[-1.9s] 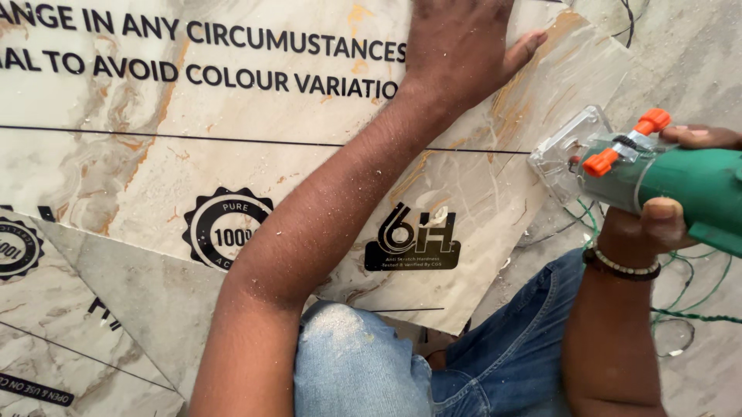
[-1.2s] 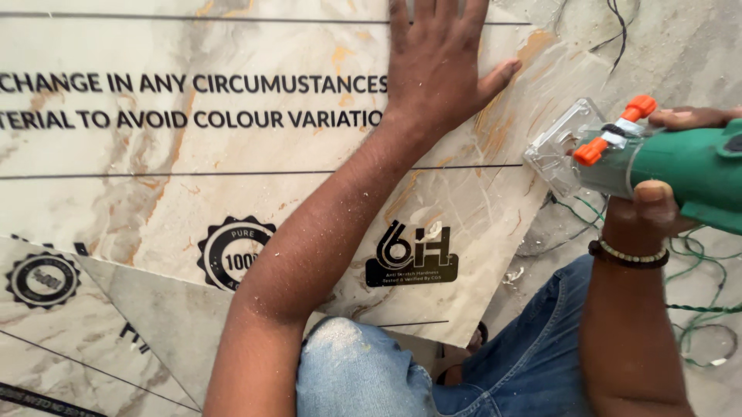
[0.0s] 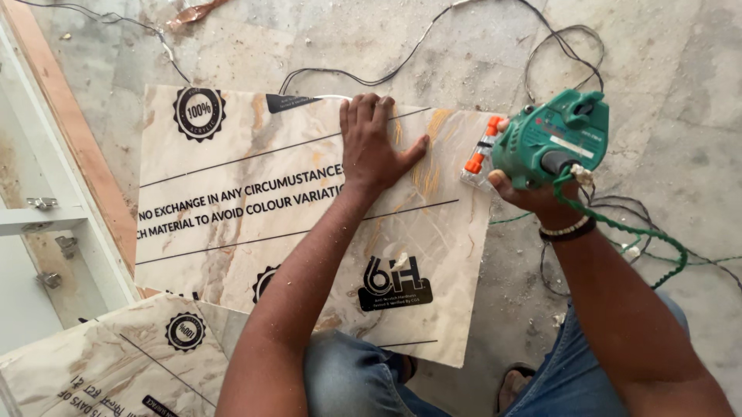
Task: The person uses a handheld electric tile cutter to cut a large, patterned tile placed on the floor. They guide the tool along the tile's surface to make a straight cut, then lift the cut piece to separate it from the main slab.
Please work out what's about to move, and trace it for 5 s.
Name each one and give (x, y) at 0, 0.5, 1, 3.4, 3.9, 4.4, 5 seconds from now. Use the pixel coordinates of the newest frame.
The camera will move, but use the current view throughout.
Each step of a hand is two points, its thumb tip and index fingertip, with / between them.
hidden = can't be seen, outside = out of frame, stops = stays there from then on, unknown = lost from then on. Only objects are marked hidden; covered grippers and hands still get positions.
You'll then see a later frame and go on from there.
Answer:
green electric trim router: (547, 141) (547, 127) (528, 186) hidden hidden hidden (518, 133)
marble-patterned panel with printed film: (311, 214) (316, 217) (315, 220) (318, 237) (311, 234) (285, 225) (268, 217)
left hand: (423, 139)/(386, 99) (420, 140)/(387, 104) (413, 132)/(383, 112) (460, 102)/(461, 107) (454, 101)/(460, 105) (428, 102)/(437, 91) (424, 109)/(419, 105)
right hand: (488, 176)/(519, 122) (488, 164)/(514, 113) (475, 202)/(500, 158) unknown

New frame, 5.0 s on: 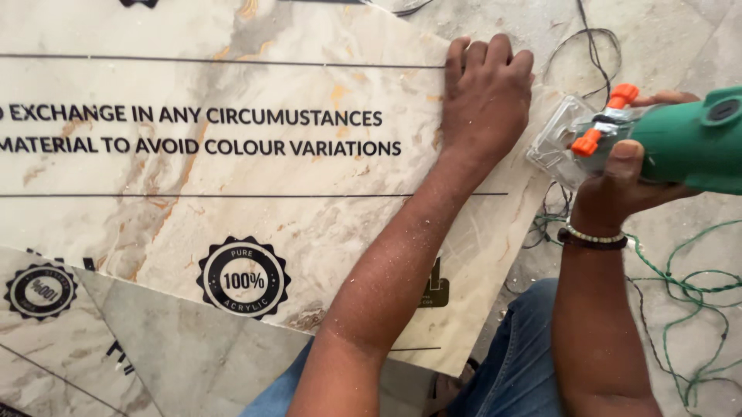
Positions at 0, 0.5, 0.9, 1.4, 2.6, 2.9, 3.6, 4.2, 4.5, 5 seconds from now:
green electric trim router: (667, 141) (672, 128) (659, 120) (647, 109) (651, 96) (651, 95) (645, 89) (637, 85) (633, 83) outside
marble-patterned panel with printed film: (261, 156) (260, 153) (259, 153) (262, 152) (262, 149) (263, 150) (267, 148) (264, 149) (260, 150) (285, 161)
left hand: (529, 76)/(521, 69) (532, 73)/(522, 65) (532, 72)/(523, 62) (534, 68)/(525, 59) (535, 71)/(526, 58) (536, 72)/(525, 58) (536, 71)/(526, 58) (531, 70)/(521, 60) (529, 59)/(516, 55) (536, 77)/(511, 49)
right hand: (618, 147)/(689, 109) (623, 137)/(704, 101) (632, 125)/(701, 92) (645, 114)/(685, 77) (660, 103)/(688, 56) (662, 97)/(685, 50) (671, 96)/(666, 52) (655, 93)/(662, 44) (651, 97)/(659, 39) outside

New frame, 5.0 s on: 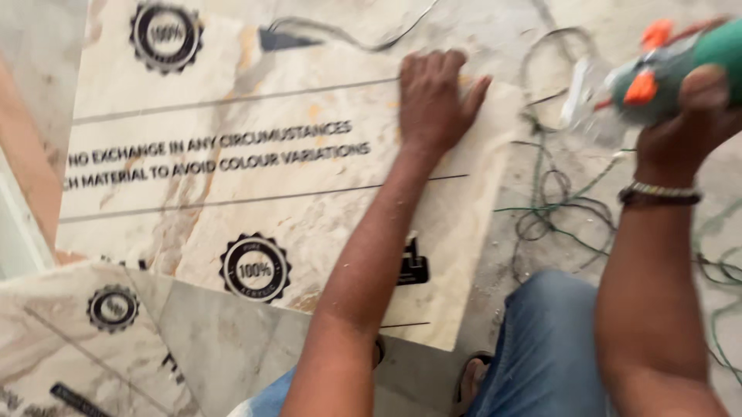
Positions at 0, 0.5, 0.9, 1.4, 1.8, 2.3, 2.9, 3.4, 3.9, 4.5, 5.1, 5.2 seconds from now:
green electric trim router: (672, 79) (705, 136) (702, 133) (680, 120) (655, 124) (603, 175) (545, 173) (540, 190) (562, 210) (535, 205) (522, 193) (521, 190)
marble-patterned panel with printed film: (284, 174) (291, 174) (299, 187) (320, 192) (338, 196) (330, 197) hidden hidden (342, 217) (327, 186) stops
left hand: (486, 82)/(462, 62) (507, 136)/(473, 86) (504, 206)/(473, 139) (497, 249)/(475, 192) (455, 283)/(453, 223) (431, 240)/(376, 154) unknown
right hand: (671, 84)/(702, 44) (646, 167)/(662, 123) (651, 167)/(653, 128) (642, 155)/(653, 115) (630, 149)/(642, 109) (552, 220)/(555, 165) (569, 172)/(566, 139) (558, 189)/(553, 156) (515, 243)/(526, 182) (490, 234)/(498, 179) (483, 224)/(487, 170) (481, 221)/(484, 168)

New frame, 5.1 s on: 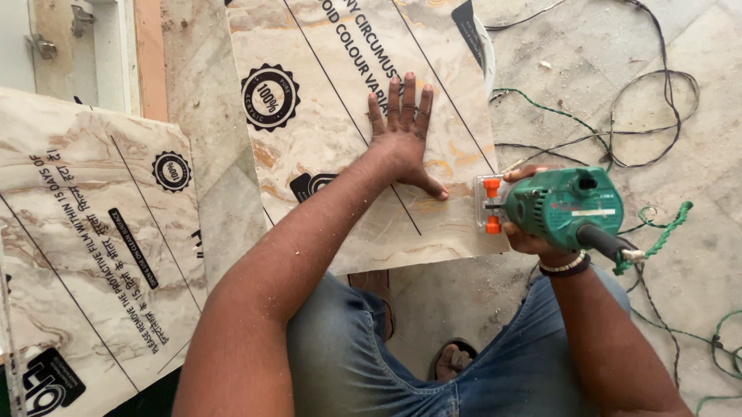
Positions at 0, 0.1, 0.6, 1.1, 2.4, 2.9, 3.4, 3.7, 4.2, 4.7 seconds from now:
green electric trim router: (559, 208) (559, 205) (558, 177) (557, 155) (558, 111) (564, 98) (564, 81) (556, 75) (538, 63) (541, 46)
marble-patterned panel with printed film: (365, 116) (367, 116) (365, 114) (364, 115) (362, 112) (359, 115) (361, 103) (357, 87) (337, 75) (340, 58)
left hand: (441, 201)/(422, 88) (441, 202)/(422, 88) (443, 201)/(423, 87) (442, 203)/(423, 90) (443, 204)/(426, 89) (442, 207)/(426, 93) (444, 209)/(428, 93) (443, 202)/(426, 90) outside outside
right hand: (501, 222)/(535, 170) (501, 218)/(533, 167) (499, 200)/(525, 146) (496, 180)/(514, 134) (496, 141)/(515, 96) (499, 134)/(523, 83) (498, 120)/(524, 63) (493, 111)/(520, 51) (473, 88)/(506, 34) (477, 78)/(510, 16)

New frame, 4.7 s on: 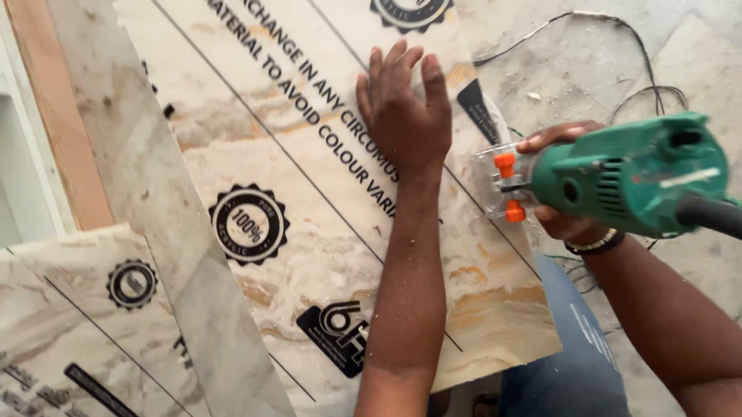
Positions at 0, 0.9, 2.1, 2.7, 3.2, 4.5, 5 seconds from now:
green electric trim router: (620, 177) (599, 124) (546, 24) outside outside outside outside
marble-patterned panel with printed film: (342, 174) (359, 172) (349, 159) (352, 158) (347, 161) (346, 151) (342, 154)
left hand: (429, 58)/(419, 50) (452, 66)/(432, 53) (443, 59)/(412, 35) (485, 102)/(405, 42) (505, 125)/(414, 54) (492, 105)/(429, 36) (489, 106)/(430, 36)
right hand: (531, 208)/(565, 131) (514, 169)/(535, 113) (493, 78)/(522, 2) (485, 38)/outside (478, 21)/outside outside outside

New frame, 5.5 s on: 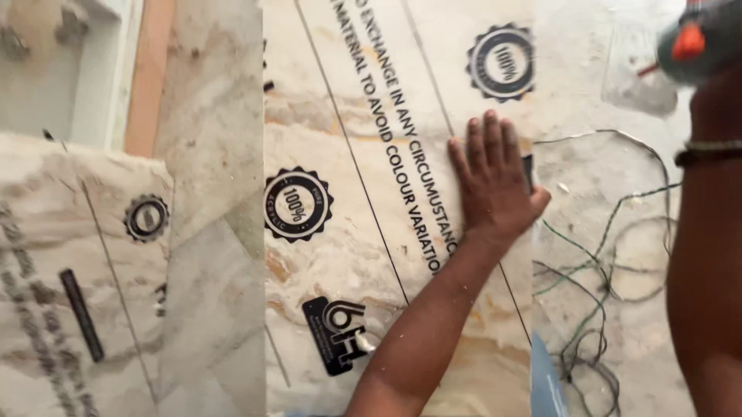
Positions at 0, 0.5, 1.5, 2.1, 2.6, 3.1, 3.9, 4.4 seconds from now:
green electric trim router: (693, 49) outside outside outside (718, 386) outside outside outside
marble-patterned panel with printed film: (400, 191) (408, 227) (414, 306) (440, 241) (433, 258) (445, 266) (431, 264) (423, 262)
left hand: (543, 183)/(500, 111) (532, 292)/(509, 231) outside/(393, 411) (525, 297)/(537, 235) (568, 272)/(549, 203) (561, 274)/(536, 192) (555, 291)/(530, 198) (552, 296)/(525, 201)
right hand: (699, 47)/(701, 43) outside outside (708, 393)/outside (651, 363)/(730, 382) (675, 384)/outside (707, 376)/outside (736, 386)/outside

